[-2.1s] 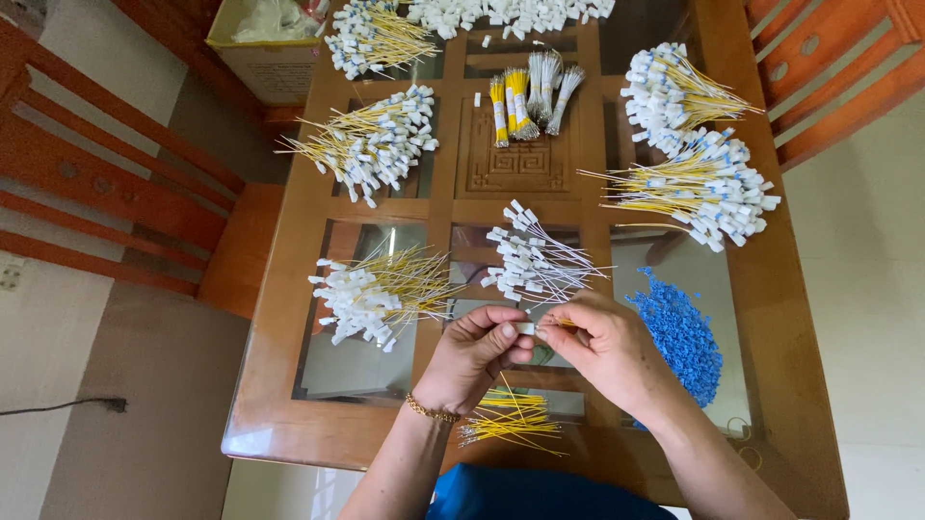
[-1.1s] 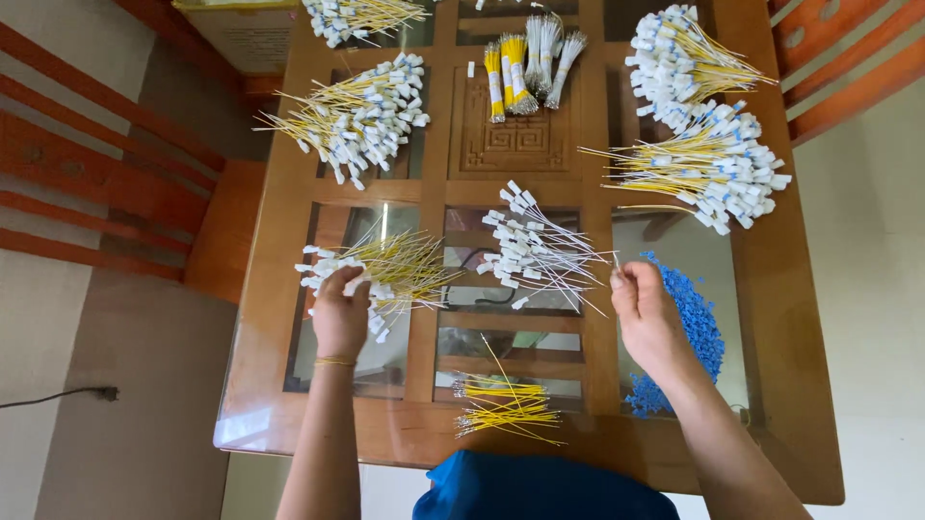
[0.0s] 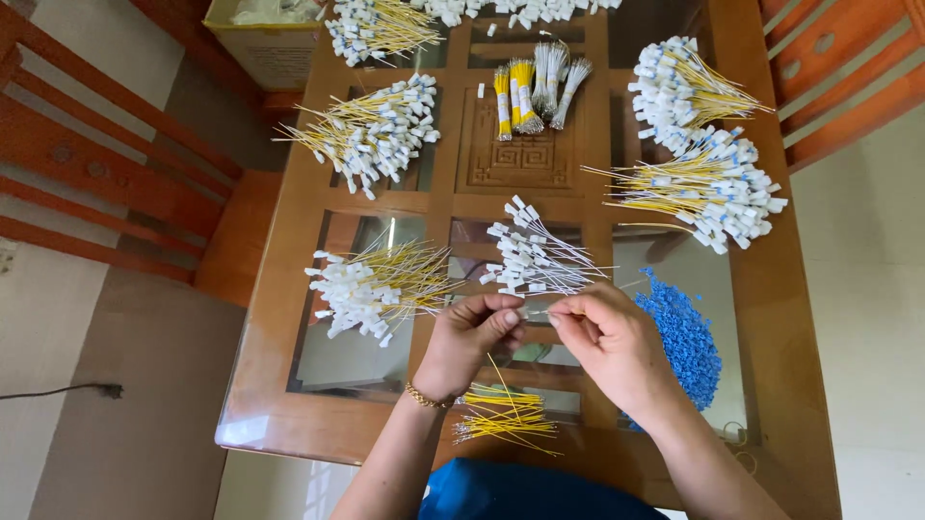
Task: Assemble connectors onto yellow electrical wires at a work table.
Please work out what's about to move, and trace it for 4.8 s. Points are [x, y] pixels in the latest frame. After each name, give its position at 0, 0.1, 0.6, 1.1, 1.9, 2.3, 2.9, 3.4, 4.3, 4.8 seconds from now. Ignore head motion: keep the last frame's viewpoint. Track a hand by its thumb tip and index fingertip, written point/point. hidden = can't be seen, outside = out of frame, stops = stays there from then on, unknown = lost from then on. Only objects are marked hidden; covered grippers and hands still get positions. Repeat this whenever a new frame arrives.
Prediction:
white connector with white wire: [517, 313] [523, 319] [527, 334] [520, 334] hidden hidden hidden hidden hidden hidden
white connector with white wire: hidden hidden hidden hidden hidden hidden [519, 307] [520, 321] [520, 324] [358, 284]
yellow wire: [554, 313] [559, 322] [566, 338] [540, 335] hidden hidden hidden hidden hidden hidden
yellow wire: hidden hidden hidden hidden [619, 287] [595, 294] [549, 303] [548, 319] [534, 325] hidden
left hand: [513, 313]/[517, 305] [508, 316]/[518, 307] [513, 326]/[524, 322] [505, 323]/[517, 322] [406, 279]/[400, 263] [518, 306]/[512, 297] [511, 309]/[515, 302] [510, 322]/[517, 311] [512, 324]/[516, 314] [365, 283]/[362, 274]
right hand: [559, 317]/[556, 314] [556, 321]/[552, 320] [552, 339]/[553, 337] [539, 339]/[536, 340] [622, 296]/[619, 295] [594, 300]/[593, 298] [555, 297]/[548, 301] [557, 313]/[553, 321] [535, 323]/[534, 325] [511, 380]/[514, 380]

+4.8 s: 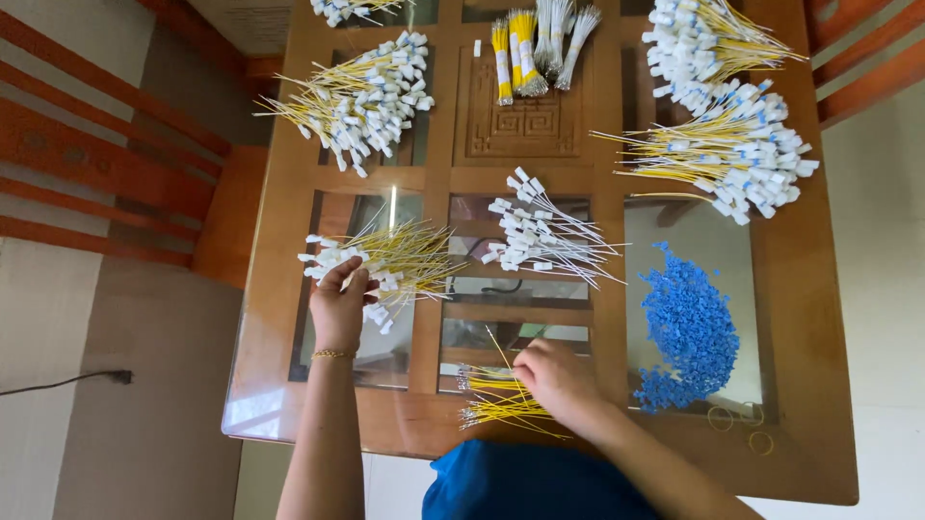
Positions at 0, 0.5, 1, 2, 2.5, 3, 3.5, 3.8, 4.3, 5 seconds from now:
white connector with white wire: hidden hidden [509, 274] [526, 335] [527, 333] [533, 337] [531, 338] [397, 267] hidden hidden
yellow wire: hidden [512, 344] [587, 315] [548, 342] [545, 340] [547, 341] hidden hidden hidden hidden
yellow wire: hidden hidden hidden hidden hidden [655, 359] [660, 361] [641, 379] [647, 353] [616, 290]
left hand: [362, 273]/[358, 263] [505, 288]/[509, 275] [506, 281]/[512, 273] [512, 333]/[520, 323] [511, 326]/[520, 320] [518, 330]/[525, 327] [518, 333]/[525, 327] [391, 265]/[391, 257] [444, 270]/[446, 253] [538, 271]/[530, 260]
right hand: [517, 368]/[520, 368] [521, 357]/[525, 355] [593, 334]/[585, 316] [558, 343]/[557, 348] [548, 344]/[547, 341] [549, 341]/[551, 344] [547, 342]/[551, 338] [643, 372]/[655, 379] [644, 356]/[658, 369] [625, 302]/[618, 291]

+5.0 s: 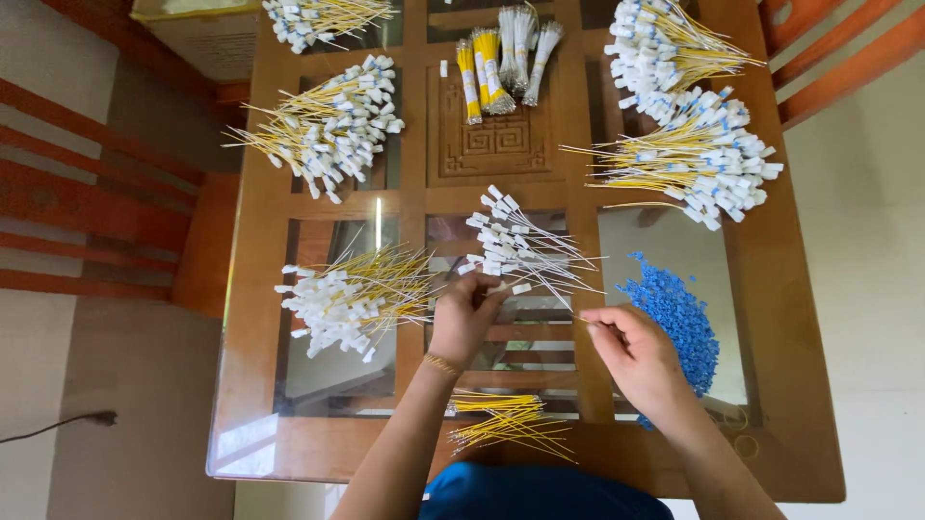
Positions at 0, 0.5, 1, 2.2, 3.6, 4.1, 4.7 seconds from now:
white connector with white wire: [496, 289] [493, 341] [496, 355] [487, 356] [483, 373] [356, 316] hidden
yellow wire: [584, 318] [526, 347] [530, 362] [526, 365] hidden hidden hidden
left hand: [509, 298]/[501, 287] [484, 349]/[482, 338] [490, 362]/[486, 347] [482, 358]/[481, 342] [475, 376]/[474, 362] [368, 317]/[359, 303] [513, 308]/[508, 289]
right hand: [593, 329]/[585, 318] [520, 347]/[523, 346] [527, 364]/[523, 362] [542, 364]/[538, 380] [490, 372]/[498, 377] [506, 422]/[515, 412] [505, 417]/[509, 416]

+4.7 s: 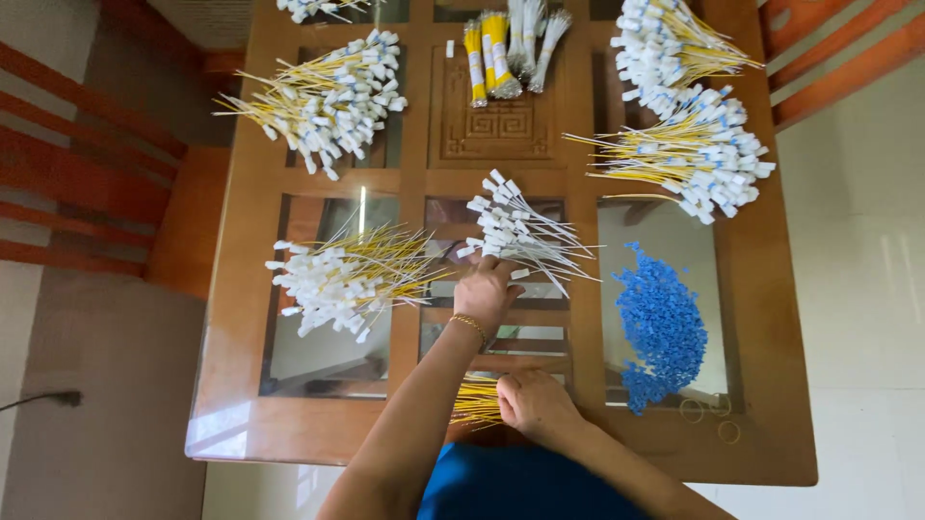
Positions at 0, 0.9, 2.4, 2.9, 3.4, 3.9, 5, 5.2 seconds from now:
white connector with white wire: hidden [497, 326] [509, 332] [516, 339] [511, 342] [351, 289] hidden hidden
yellow wire: hidden [536, 331] [556, 344] [553, 349] hidden hidden hidden hidden
left hand: [516, 290]/[511, 271] [489, 329]/[494, 311] [495, 331]/[505, 319] [504, 337]/[511, 325] [498, 340]/[504, 331] [356, 293]/[354, 280] [485, 251]/[484, 237] [510, 239]/[512, 216]
right hand: [504, 398]/[509, 396] [537, 339]/[533, 333] [546, 341]/[552, 346] [550, 343]/[555, 350] [523, 346]/[530, 352] [490, 412]/[497, 395] [500, 385]/[502, 385] [503, 377]/[499, 375]

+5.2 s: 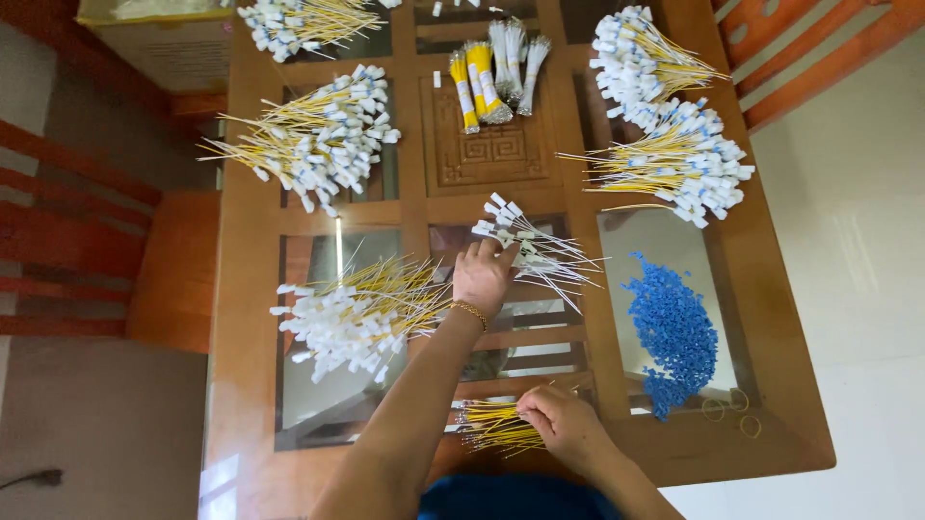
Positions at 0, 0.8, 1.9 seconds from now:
white connector with white wire: hidden [505, 260] [510, 370]
yellow wire: hidden [561, 351] [542, 379]
left hand: [514, 268]/[514, 244] [504, 280]/[511, 262] [499, 377]/[504, 350]
right hand: [528, 413]/[524, 411] [567, 360]/[557, 341] [548, 379]/[550, 380]

